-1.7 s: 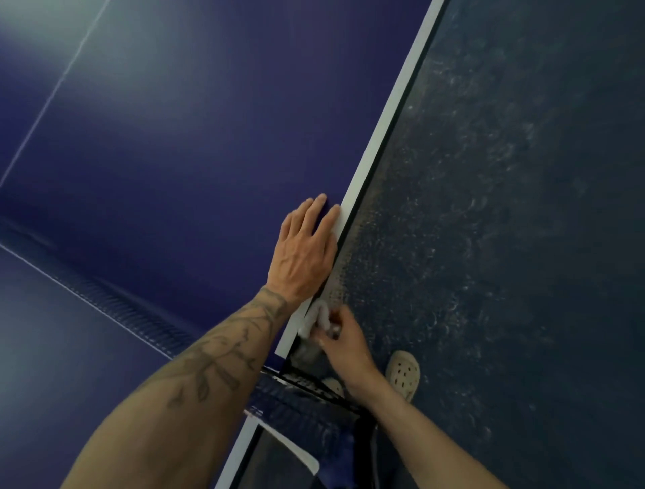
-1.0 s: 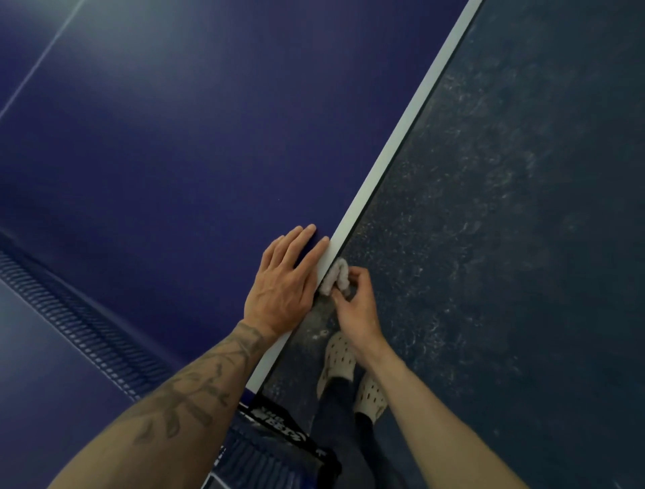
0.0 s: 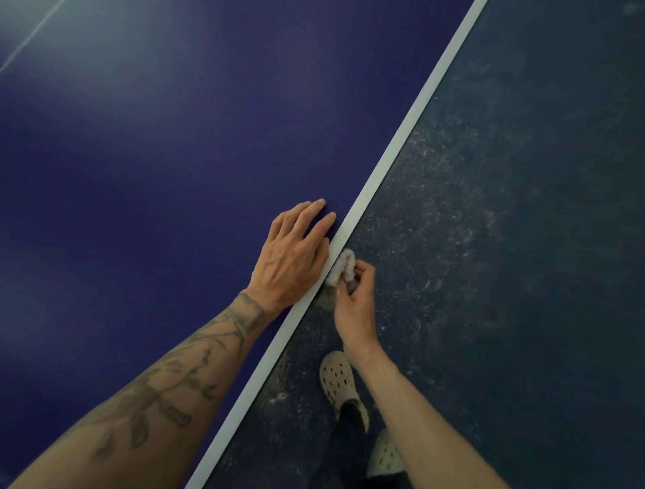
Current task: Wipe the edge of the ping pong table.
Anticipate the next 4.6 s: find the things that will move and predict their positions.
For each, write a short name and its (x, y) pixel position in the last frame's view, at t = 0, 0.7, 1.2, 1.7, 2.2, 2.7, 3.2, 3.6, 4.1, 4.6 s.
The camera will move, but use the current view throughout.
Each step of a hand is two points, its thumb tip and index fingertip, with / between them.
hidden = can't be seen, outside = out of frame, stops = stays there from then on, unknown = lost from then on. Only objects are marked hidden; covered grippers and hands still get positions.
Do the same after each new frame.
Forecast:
small white cloth: (343, 268) (360, 237) (386, 194) (406, 157) (434, 113) (462, 64) (480, 34) outside outside outside
left hand: (322, 236)/(326, 212) (375, 146)/(380, 122) (373, 148)/(378, 118) (376, 144)/(380, 116) (435, 48)/(437, 24) outside outside outside outside outside
right hand: (336, 275)/(344, 262) (356, 246)/(363, 227) (381, 202)/(389, 184) (402, 164)/(410, 146) (425, 119)/(432, 100) (457, 67)/(462, 55) (474, 36)/(480, 26) outside outside outside

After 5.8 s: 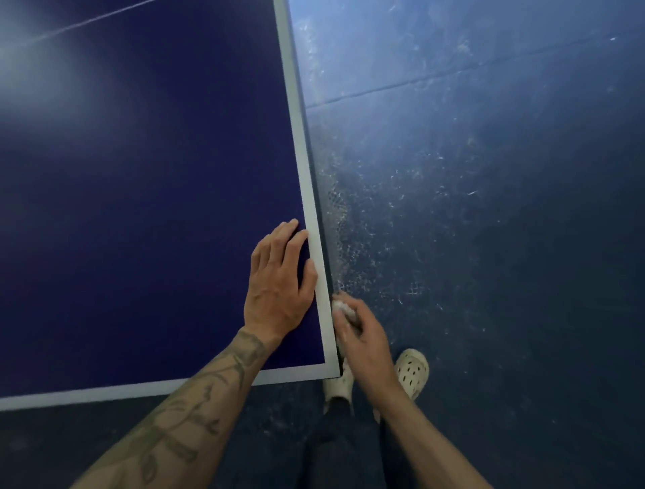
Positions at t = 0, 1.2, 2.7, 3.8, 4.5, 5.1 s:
small white cloth: (345, 314) (323, 176) (308, 67) outside outside outside
left hand: (307, 259)/(300, 232) (292, 100)/(277, 79) (272, 23)/(263, 3) outside outside outside
right hand: (335, 309)/(331, 295) (317, 167)/(315, 168) (301, 60)/(303, 61) outside outside outside

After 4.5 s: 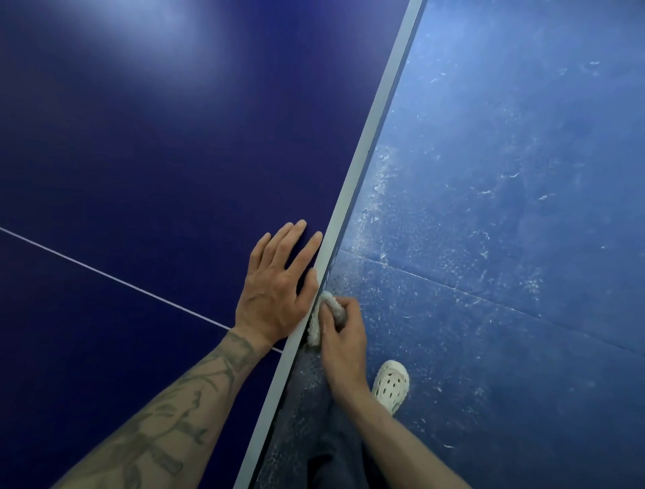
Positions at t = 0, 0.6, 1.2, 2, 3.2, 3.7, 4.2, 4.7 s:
small white cloth: (326, 316) (359, 219) (391, 126) (431, 6) outside outside outside outside
left hand: (307, 265)/(312, 230) (311, 242)/(316, 210) (373, 79)/(372, 55) (400, 4)/outside outside outside outside outside
right hand: (323, 302)/(323, 306) (357, 204)/(355, 204) (390, 112)/(389, 116) outside outside outside outside outside

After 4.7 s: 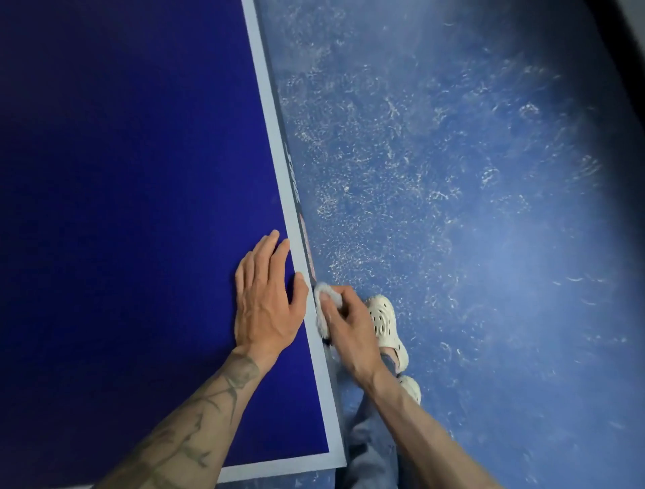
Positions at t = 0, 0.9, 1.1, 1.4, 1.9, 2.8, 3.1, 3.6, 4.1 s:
small white cloth: (326, 307) (311, 232) (305, 209) (293, 136) (277, 69) (271, 35) outside outside outside
left hand: (294, 272)/(281, 242) (271, 215)/(260, 189) (255, 165)/(241, 142) (254, 98)/(239, 79) (251, 60)/(235, 41) (246, 53)/(237, 40) outside outside outside
right hand: (322, 295)/(319, 299) (305, 219)/(306, 227) (300, 198)/(300, 205) (288, 127)/(290, 134) (275, 56)/(276, 65) (267, 25)/(266, 33) outside outside outside

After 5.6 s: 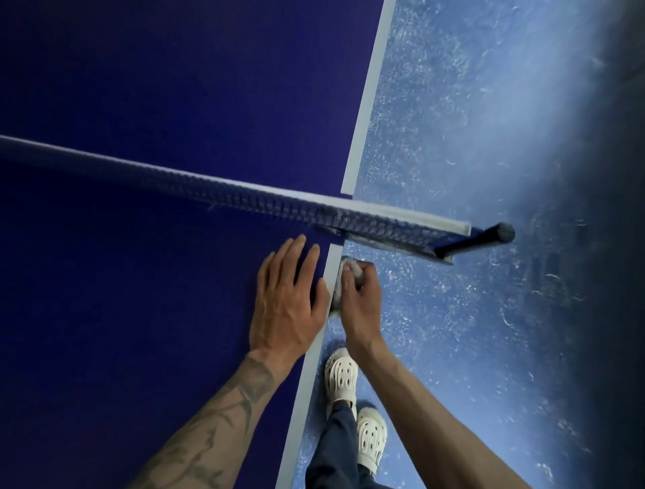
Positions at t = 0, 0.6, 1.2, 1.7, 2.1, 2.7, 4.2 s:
small white cloth: (347, 281) (363, 250) (380, 177) (384, 97) (388, 80) outside outside
left hand: (315, 278)/(308, 247) (324, 237)/(323, 203) (356, 98)/(351, 77) (359, 86)/(350, 65) (359, 86)/(351, 63) outside outside
right hand: (348, 265)/(344, 272) (369, 232)/(361, 230) (380, 170)/(379, 173) (387, 87)/(388, 87) (390, 64)/(392, 72) outside outside

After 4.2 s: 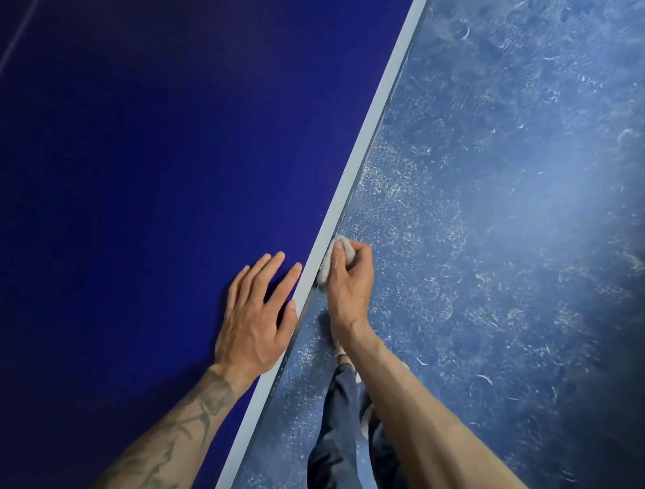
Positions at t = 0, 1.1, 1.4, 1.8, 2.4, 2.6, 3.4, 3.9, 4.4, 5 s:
small white cloth: (335, 258) (387, 123) (383, 137) (411, 67) (421, 44) outside outside outside outside outside
left hand: (287, 296)/(291, 260) (365, 86)/(365, 70) (396, 38)/(393, 23) (394, 38)/(395, 16) (398, 30)/(397, 9) outside outside outside outside outside
right hand: (340, 241)/(339, 248) (395, 104)/(391, 112) (385, 123)/(382, 129) (417, 51)/(412, 60) (425, 25)/(422, 36) outside outside outside outside outside

